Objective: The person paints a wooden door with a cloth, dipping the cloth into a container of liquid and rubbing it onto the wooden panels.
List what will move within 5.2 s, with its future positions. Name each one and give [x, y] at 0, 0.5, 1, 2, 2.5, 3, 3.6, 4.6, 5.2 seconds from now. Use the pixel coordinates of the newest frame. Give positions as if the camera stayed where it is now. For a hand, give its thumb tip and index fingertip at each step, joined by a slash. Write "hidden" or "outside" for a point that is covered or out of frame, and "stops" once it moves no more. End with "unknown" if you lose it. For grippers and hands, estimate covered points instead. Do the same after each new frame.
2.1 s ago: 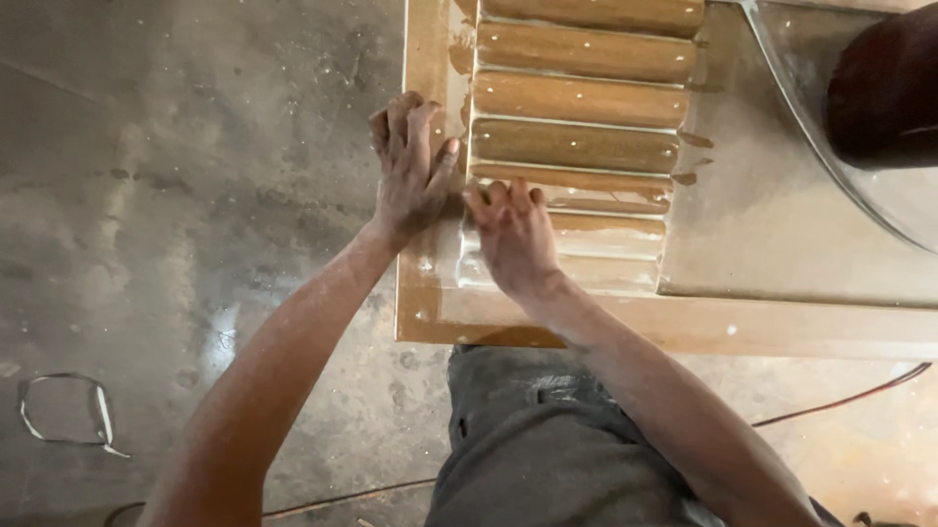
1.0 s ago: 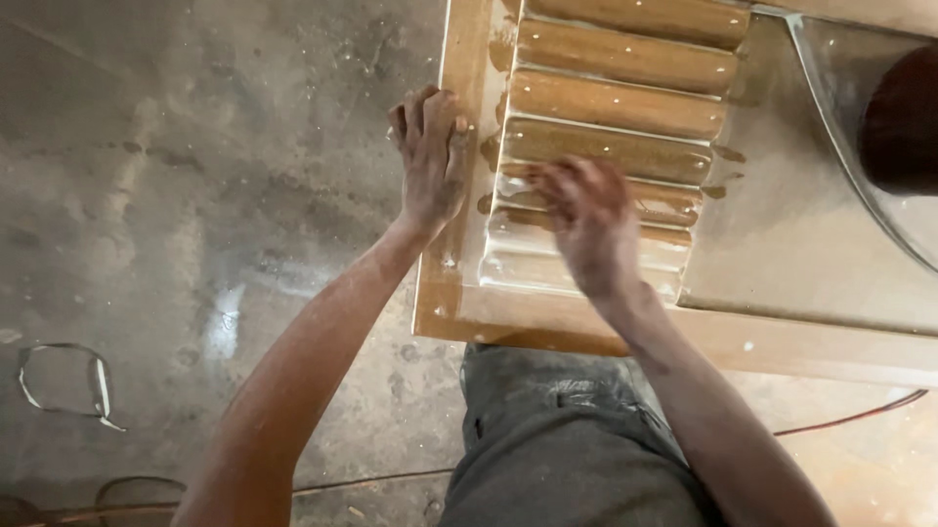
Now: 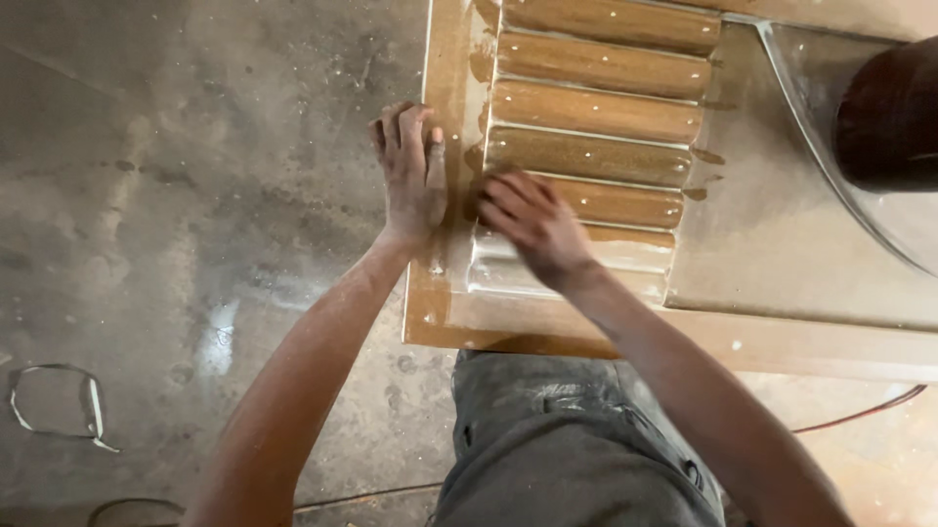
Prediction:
stain-soaked brown cloth: [491, 196] [654, 265] [561, 262] [580, 252] [553, 251] [493, 246] [469, 230] [592, 270] [605, 276]
left hand: [433, 133]/[429, 112] [433, 129]/[427, 111] [432, 128]/[426, 108] [431, 121]/[424, 104] [422, 122]/[417, 105] [417, 122]/[414, 106] stops
right hand: [518, 217]/[486, 207] [662, 273]/[652, 266] [572, 278]/[557, 262] [565, 266]/[574, 251] [544, 254]/[556, 231] [494, 250]/[505, 225] [483, 262]/[460, 244] [603, 299]/[567, 276] [616, 294]/[600, 277]

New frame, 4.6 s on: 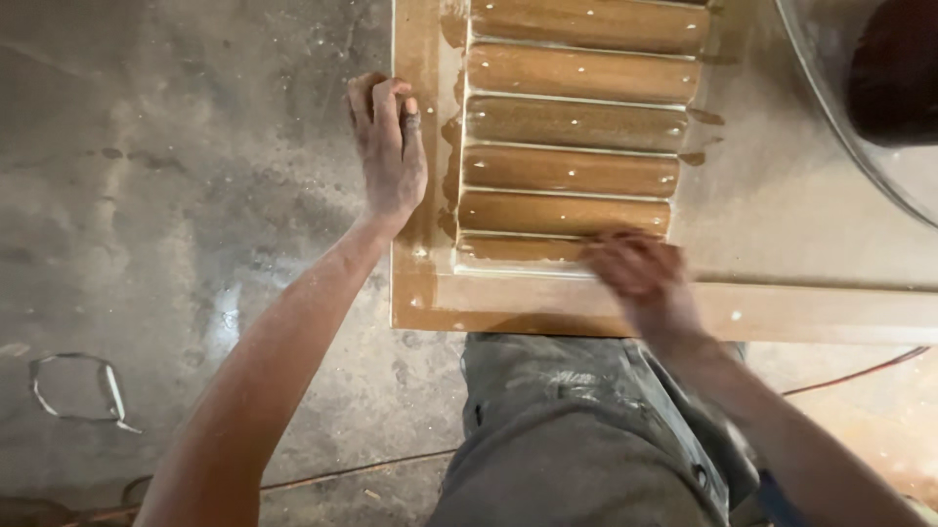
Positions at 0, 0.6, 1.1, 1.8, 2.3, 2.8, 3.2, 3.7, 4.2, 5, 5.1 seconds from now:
stain-soaked brown cloth: [608, 247] [623, 253] [684, 271] [650, 280] hidden hidden hidden hidden [602, 292] [634, 273] [626, 279]
left hand: [410, 102]/[407, 90] [416, 100]/[413, 90] [408, 104]/[408, 97] [403, 103]/[400, 96] [402, 109]/[402, 105] [407, 118]/[405, 111] [408, 112]/[404, 104] [412, 111]/[408, 106] [407, 104]/[411, 107] [390, 101]/[391, 106] [385, 100]/[390, 102]
right hand: [621, 278]/[583, 255] [634, 272]/[617, 254] [681, 274]/[688, 262] [643, 296]/[641, 282] [927, 202]/[886, 202] [788, 229]/[784, 216] [754, 247]/[745, 232] [786, 243]/[773, 222] [626, 314]/[604, 292] [625, 289]/[619, 270] [628, 289]/[615, 270]

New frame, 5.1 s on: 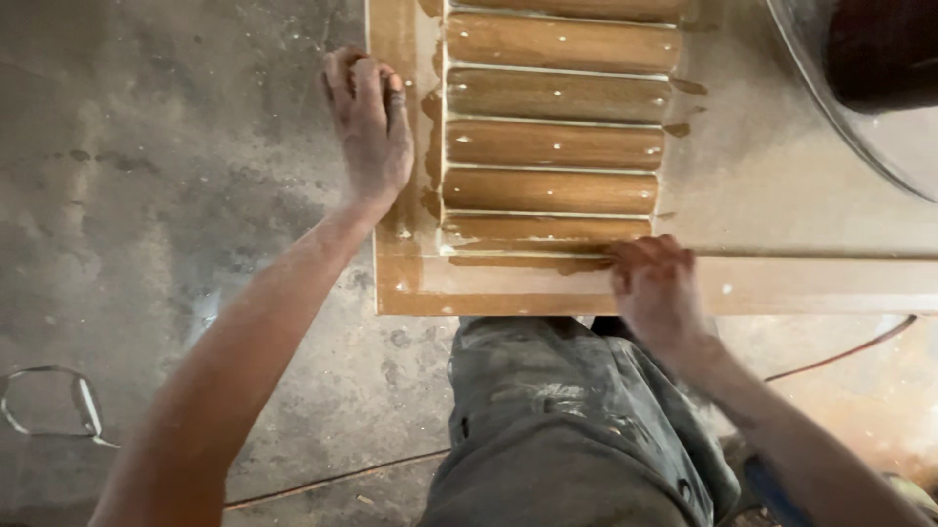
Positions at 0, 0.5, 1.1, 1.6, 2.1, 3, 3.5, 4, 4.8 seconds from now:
stain-soaked brown cloth: [621, 256] [477, 236] [616, 251] [455, 251] [417, 212] [366, 269] [329, 142] outside [633, 263]
left hand: [382, 73]/[386, 76] [391, 71]/[388, 76] [393, 76]/[388, 70] [373, 73]/[378, 72] [305, 151]/[302, 122] [262, 200]/[261, 162] [178, 188]/[181, 164] [177, 177]/[176, 147] [466, 57]/[444, 15]
right hand: [623, 266]/[611, 248] [483, 264]/[477, 230] [622, 270]/[599, 256] [483, 291]/[443, 274] [460, 238]/[410, 218] [417, 258]/[362, 249] [394, 147]/[325, 152] outside [660, 296]/[619, 264]

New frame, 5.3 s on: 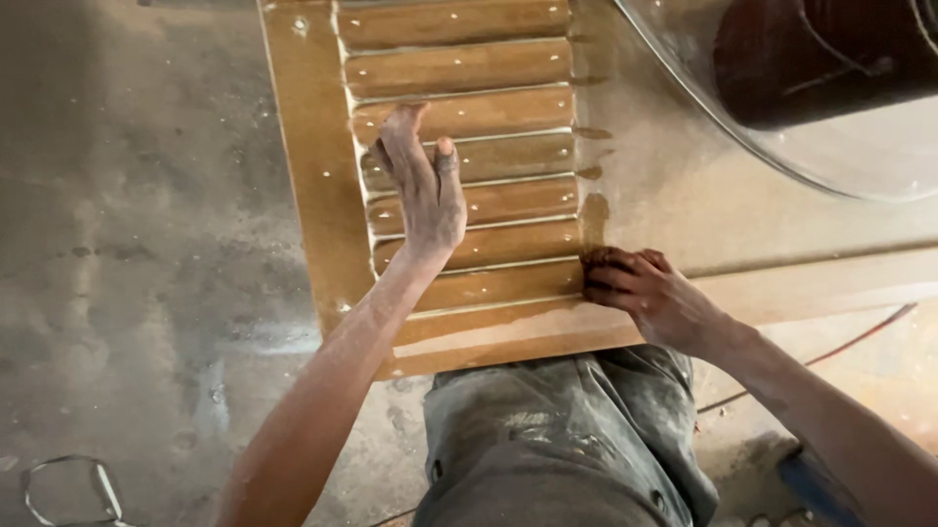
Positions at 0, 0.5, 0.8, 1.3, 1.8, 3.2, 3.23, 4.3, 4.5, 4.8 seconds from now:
stain-soaked brown cloth: [598, 268] [591, 246] [592, 247] [569, 183] [552, 70] outside outside [577, 265] [570, 287] [570, 157]
left hand: [444, 144]/[426, 105] [444, 151]/[431, 108] [448, 149]/[432, 112] [451, 134]/[438, 96] [463, 131]/[449, 96] [467, 137]/[459, 102] [466, 136]/[458, 102] [426, 185]/[416, 141] [405, 212]/[392, 168] [406, 214]/[396, 173]
right hand: [622, 292]/[584, 294] [617, 277]/[585, 264] [617, 272]/[583, 265] [580, 210]/[556, 201] [574, 114]/[545, 105] [595, 50]/[579, 7] [596, 48]/[582, 4] [600, 296]/[572, 289] [597, 309]/[568, 307] [594, 186]/[568, 148]

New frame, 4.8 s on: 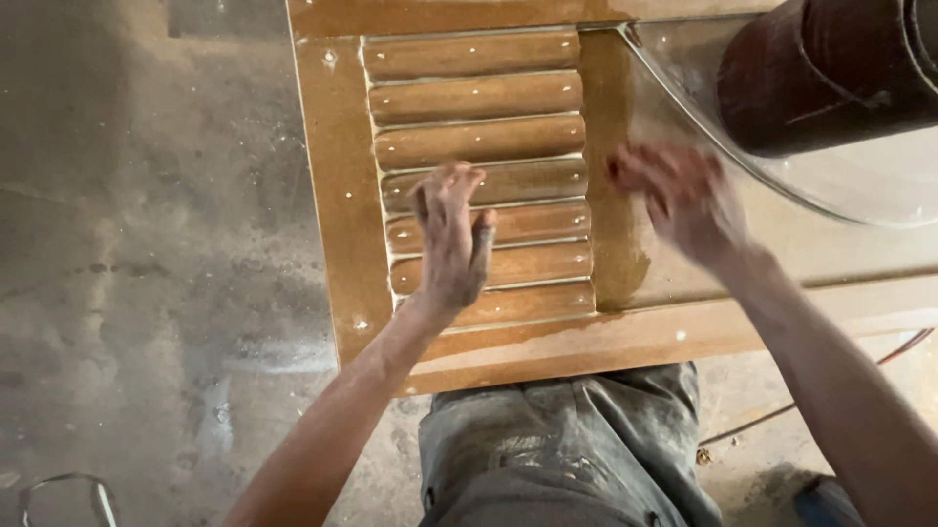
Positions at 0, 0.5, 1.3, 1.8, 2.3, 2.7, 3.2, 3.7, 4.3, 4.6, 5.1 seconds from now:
stain-soaked brown cloth: [624, 165] [595, 211] [465, 352] [712, 351] [414, 387] [596, 339] [936, 268] outside outside outside outside
left hand: [488, 208]/[479, 172] [489, 212]/[480, 174] [487, 199]/[478, 160] [500, 224]/[498, 183] [575, 241]/[576, 201] [635, 271]/[641, 232] [840, 261]/[863, 226] outside outside outside outside
right hand: [646, 193]/[623, 157] [622, 236]/[581, 220] [486, 382]/[450, 371] [709, 379]/[713, 347] [439, 424]/[403, 405] [609, 383]/[584, 343] [930, 299]/[933, 260] outside outside outside outside

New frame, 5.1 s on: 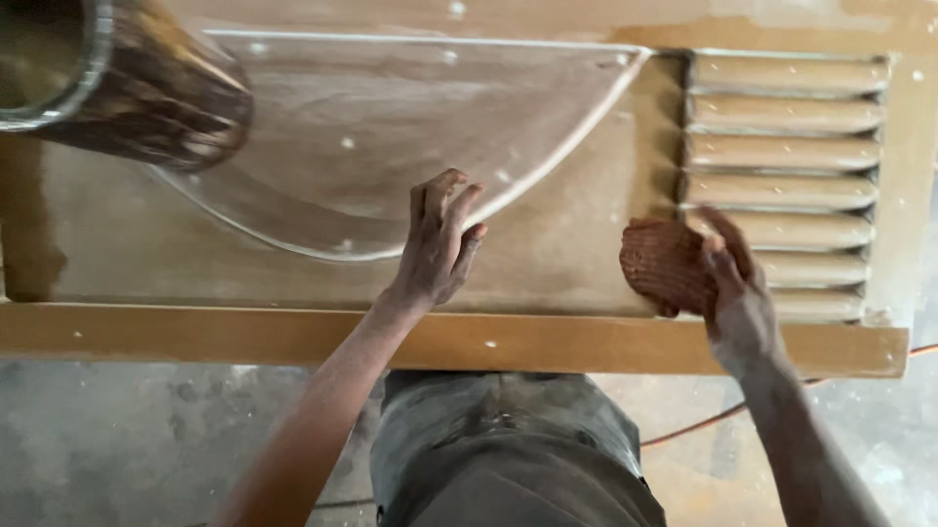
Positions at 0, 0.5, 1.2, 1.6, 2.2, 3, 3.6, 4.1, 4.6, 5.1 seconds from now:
stain-soaked brown cloth: [667, 265] outside outside outside outside outside [362, 26] [618, 275] [639, 283] [461, 295]
left hand: [490, 223]/[483, 186] [205, 104]/[173, 84] [269, 56]/[113, 43] [268, 59]/[109, 42] [284, 77]/[141, 38] [290, 92]/[177, 48] [259, 118]/[199, 72] [399, 185]/[390, 141] [403, 183]/[399, 142] [395, 177]/[390, 138]
right hand: [712, 248]/[722, 208] outside outside outside outside outside [391, 50]/[337, 2] [615, 294]/[612, 281] [636, 302]/[615, 281] [489, 333]/[481, 297]

